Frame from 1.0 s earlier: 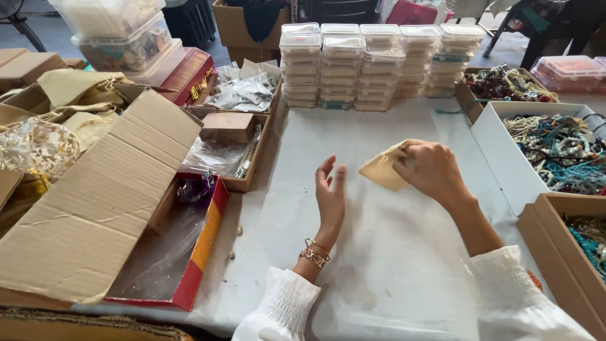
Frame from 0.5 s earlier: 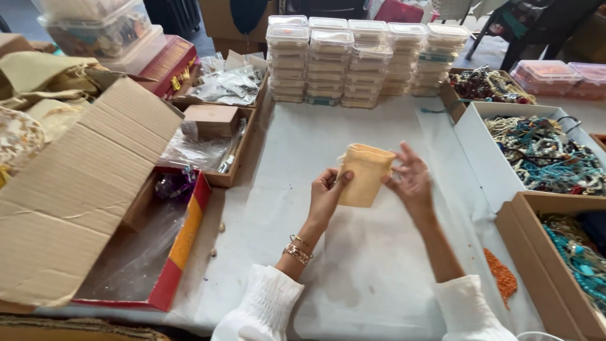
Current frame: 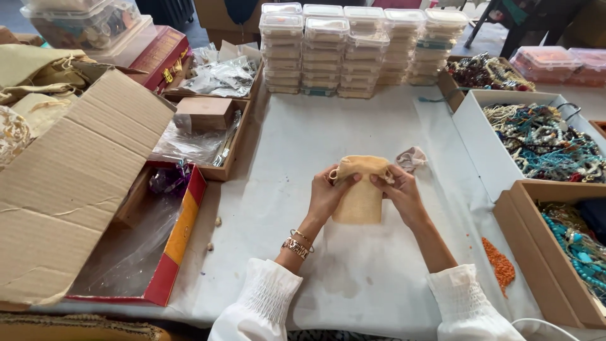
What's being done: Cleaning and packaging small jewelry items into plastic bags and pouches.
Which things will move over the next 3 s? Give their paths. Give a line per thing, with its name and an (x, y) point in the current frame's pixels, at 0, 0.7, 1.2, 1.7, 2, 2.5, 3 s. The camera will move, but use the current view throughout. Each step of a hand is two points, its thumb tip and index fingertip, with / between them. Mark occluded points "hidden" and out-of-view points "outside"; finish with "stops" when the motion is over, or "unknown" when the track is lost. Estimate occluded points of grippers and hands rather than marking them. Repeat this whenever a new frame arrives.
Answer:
beige drawstring cloth pouch: (361, 189) (366, 194) (361, 192) (362, 189) (363, 190) (359, 189) (340, 171)
left hand: (359, 177)/(355, 172) (342, 169)/(358, 165) (360, 182)/(356, 167) (360, 186)/(356, 165) (354, 177)/(351, 168) (353, 183)/(353, 173) (339, 170)/(342, 157)
right hand: (374, 177)/(371, 169) (385, 185)/(378, 171) (387, 186)/(371, 176) (374, 181)/(373, 166) (378, 182)/(378, 167) (376, 183)/(374, 168) (353, 174)/(353, 162)

